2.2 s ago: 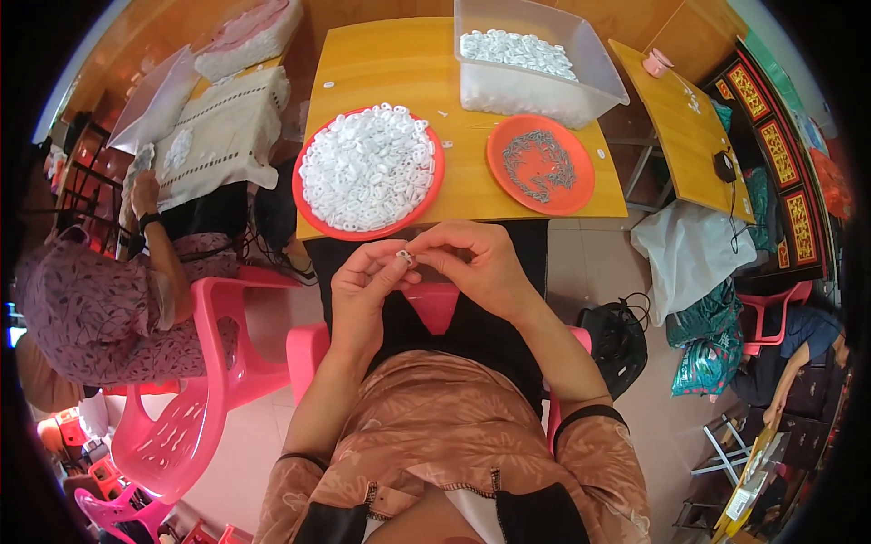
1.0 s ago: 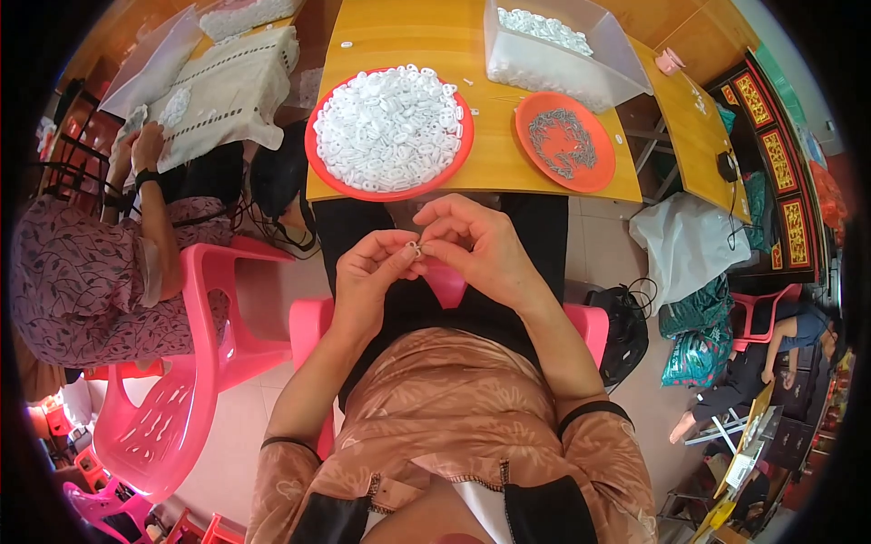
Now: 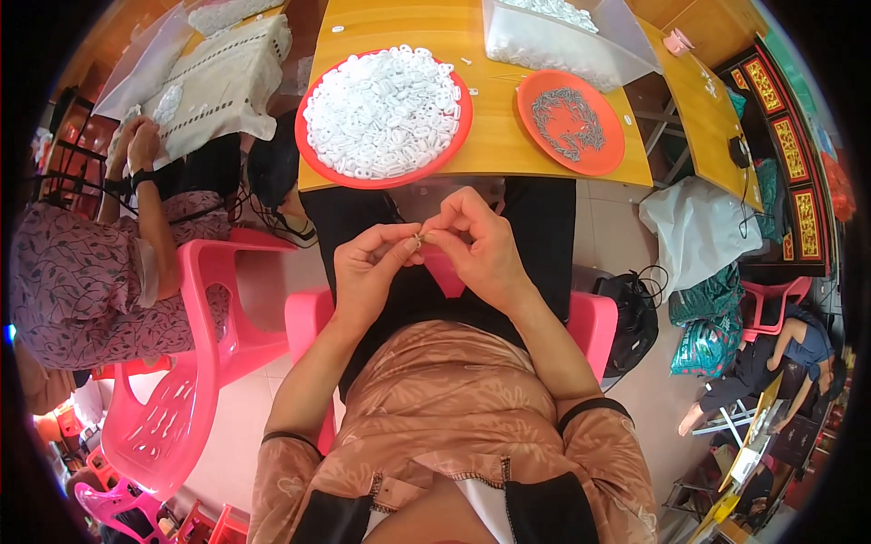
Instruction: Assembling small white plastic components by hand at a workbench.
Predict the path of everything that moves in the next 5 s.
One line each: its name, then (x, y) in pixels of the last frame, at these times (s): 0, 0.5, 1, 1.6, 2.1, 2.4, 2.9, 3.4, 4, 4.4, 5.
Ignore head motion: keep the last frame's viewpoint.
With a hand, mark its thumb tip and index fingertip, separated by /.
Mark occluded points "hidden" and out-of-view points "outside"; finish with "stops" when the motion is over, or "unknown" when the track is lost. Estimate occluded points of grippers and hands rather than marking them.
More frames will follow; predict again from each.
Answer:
small white plastic insert: (415, 239) (416, 234) (414, 231) (414, 233) (416, 230) (416, 234) (414, 235) (419, 231) (417, 225) (407, 219) (432, 194)
left hand: (414, 242)/(420, 228) (416, 238)/(419, 224) (412, 234)/(416, 218) (413, 234)/(417, 222) (414, 231)/(418, 216) (416, 234)/(420, 220) (413, 232)/(416, 221) (413, 229)/(418, 218) (414, 228)/(417, 215) (405, 221)/(407, 209) (426, 197)/(426, 177)
right hand: (436, 233)/(451, 221) (436, 227)/(450, 223) (435, 230)/(431, 226) (433, 229)/(432, 225) (435, 224)/(433, 223) (433, 229)/(433, 227) (428, 227)/(427, 227) (433, 226)/(428, 224) (443, 114)/(433, 114) (440, 114)/(436, 114) (471, 184)/(459, 164)

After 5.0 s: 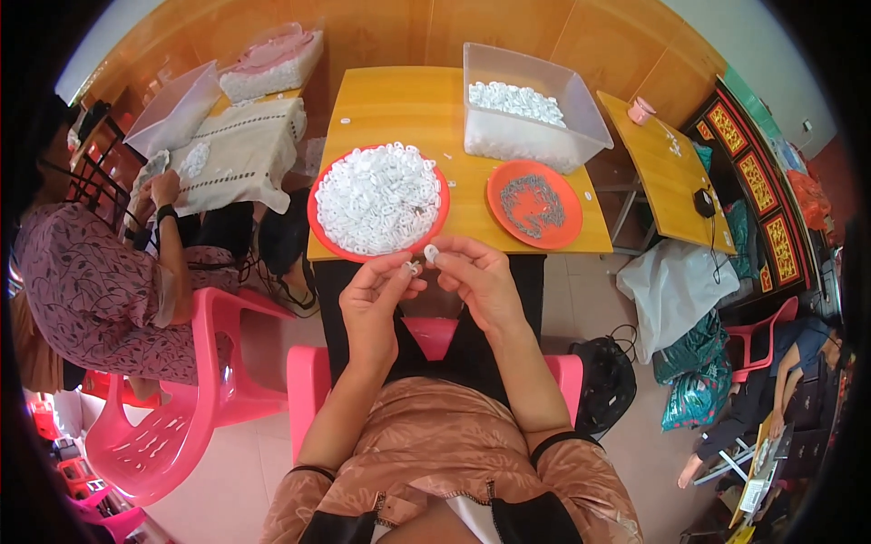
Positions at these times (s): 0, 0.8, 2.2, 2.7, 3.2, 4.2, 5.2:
small white plastic insert: (414, 268) (426, 276) (434, 281) (434, 280) (431, 288) (434, 288) (428, 299)
white plastic ring housing: (431, 253) (440, 276) (443, 271) (441, 277) (438, 283) (437, 282) (434, 304)
left hand: (409, 270)/(410, 255) (422, 281)/(420, 264) (431, 286)/(431, 270) (436, 290)/(430, 271) (438, 291)/(439, 267) (441, 293)/(447, 272) (425, 306)/(450, 286)
right hand: (444, 260)/(436, 245) (452, 278)/(446, 260) (457, 279)/(455, 262) (458, 283)/(454, 266) (460, 285)/(471, 273) (452, 284)/(437, 291) (434, 314)/(446, 303)

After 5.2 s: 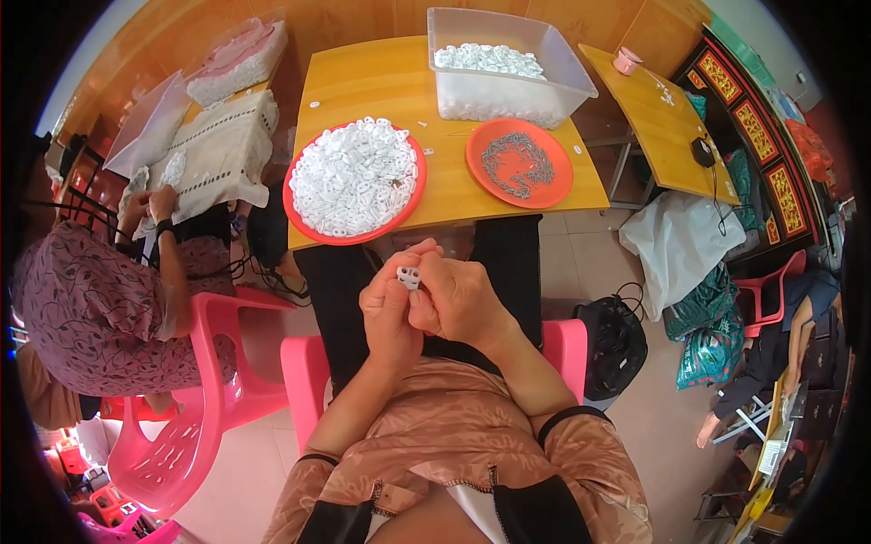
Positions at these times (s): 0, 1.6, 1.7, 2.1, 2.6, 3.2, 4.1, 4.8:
small white plastic insert: (404, 275) (396, 250) (399, 247) hidden hidden hidden hidden hidden
white plastic ring housing: (411, 279) (399, 248) (402, 246) hidden hidden hidden hidden hidden
left hand: (398, 283)/(427, 257) (398, 253)/(409, 239) (401, 250)/(411, 235) (372, 236)/(374, 217) (351, 232)/(353, 218) (365, 236)/(367, 222) (403, 242)/(405, 228) (411, 246)/(412, 233)
right hand: (413, 289)/(424, 277) (414, 249)/(409, 276) (416, 244)/(412, 272) (476, 79)/(464, 92) (422, 148)/(431, 149) (443, 152)/(443, 150) (442, 201)/(447, 200) (521, 169)/(524, 166)

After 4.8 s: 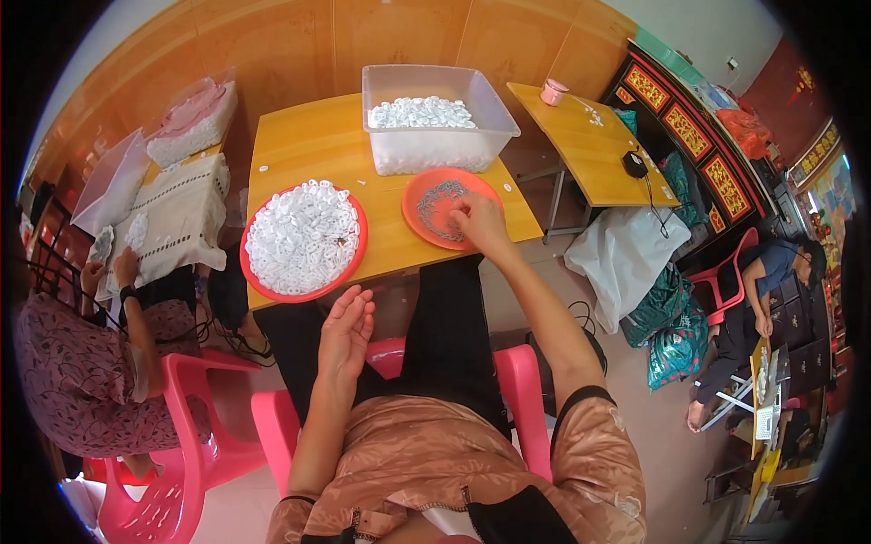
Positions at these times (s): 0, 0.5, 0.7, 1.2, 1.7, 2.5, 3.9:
small white plastic insert: hidden (363, 304) (360, 299) (353, 297) (346, 294) (347, 303) (360, 300)
tiny metal spring: hidden hidden hidden hidden (369, 278) (352, 304) hidden
left hand: (358, 299)/(359, 288) (352, 306)/(357, 292) (351, 301)/(358, 289) (359, 307)/(358, 289) (343, 300)/(340, 280) (350, 310)/(340, 288) (364, 307)/(358, 292)
right hand: (454, 215)/(457, 212) (441, 215)/(441, 213) (439, 215)/(440, 212) (440, 212)/(445, 211) (381, 280)/(378, 270) (368, 305)/(361, 291) (380, 300)/(380, 291)

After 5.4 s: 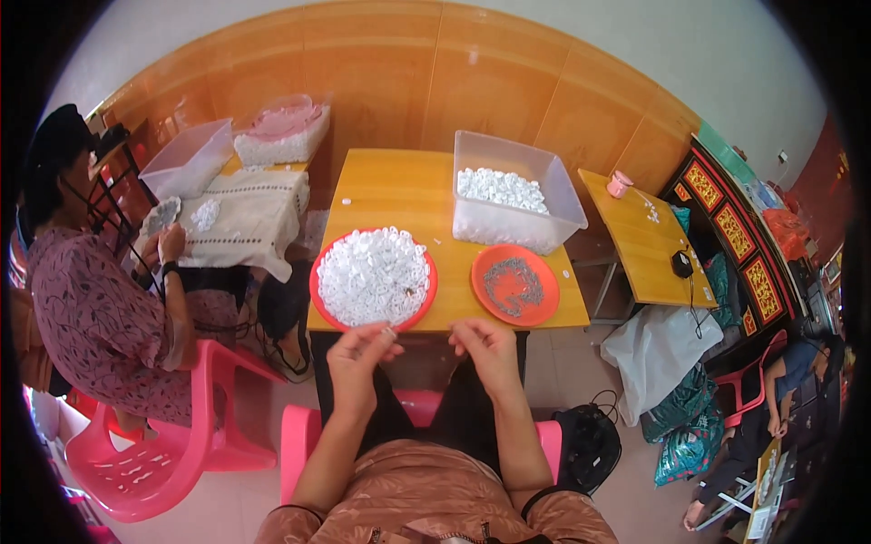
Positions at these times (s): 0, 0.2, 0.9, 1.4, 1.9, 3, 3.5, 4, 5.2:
small white plastic insert: (388, 329) (362, 319) (355, 320) (365, 321) (406, 343) (410, 344) (415, 347) (410, 351) (435, 299)
white plastic ring housing: hidden hidden hidden hidden (409, 332) (424, 336) (421, 342) (415, 349) (437, 300)
left hand: (390, 336)/(389, 326) (361, 323)/(359, 312) (354, 324)/(352, 313) (364, 326)/(361, 314) (402, 344)/(405, 336) (413, 347)/(411, 337) (417, 352)/(415, 342) (424, 362)/(425, 337) (433, 295)/(447, 293)
right hand: (459, 330)/(452, 328) (466, 302)/(459, 306) (431, 263)/(434, 261) (428, 263)/(428, 265) (420, 332)/(413, 335) (441, 340)/(428, 341) (433, 349)/(428, 345) (429, 355)/(426, 351) (447, 307)/(435, 306)

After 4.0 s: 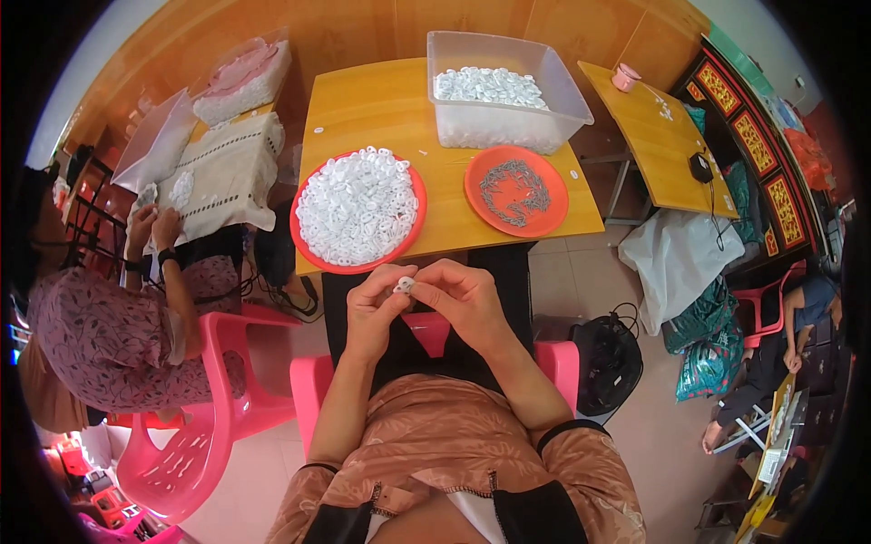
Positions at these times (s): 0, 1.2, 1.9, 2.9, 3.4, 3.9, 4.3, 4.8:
small white plastic insert: (400, 287) (422, 222) (425, 231) (416, 232) (406, 254) hidden hidden hidden
white plastic ring housing: (406, 283) (425, 222) (428, 233) (419, 232) (408, 253) hidden hidden hidden
left hand: (417, 297)/(415, 268) (418, 218)/(437, 212) (414, 225)/(438, 221) (414, 235)/(427, 224) (410, 261)/(414, 245) (342, 400)/(344, 399) stops
right hand: (421, 288)/(418, 284) (436, 229)/(424, 230) (424, 245)/(437, 226) (430, 233)/(429, 244) (423, 251)/(422, 281) (451, 155)/(430, 161) (451, 233)/(445, 245) (590, 193)/(591, 193)

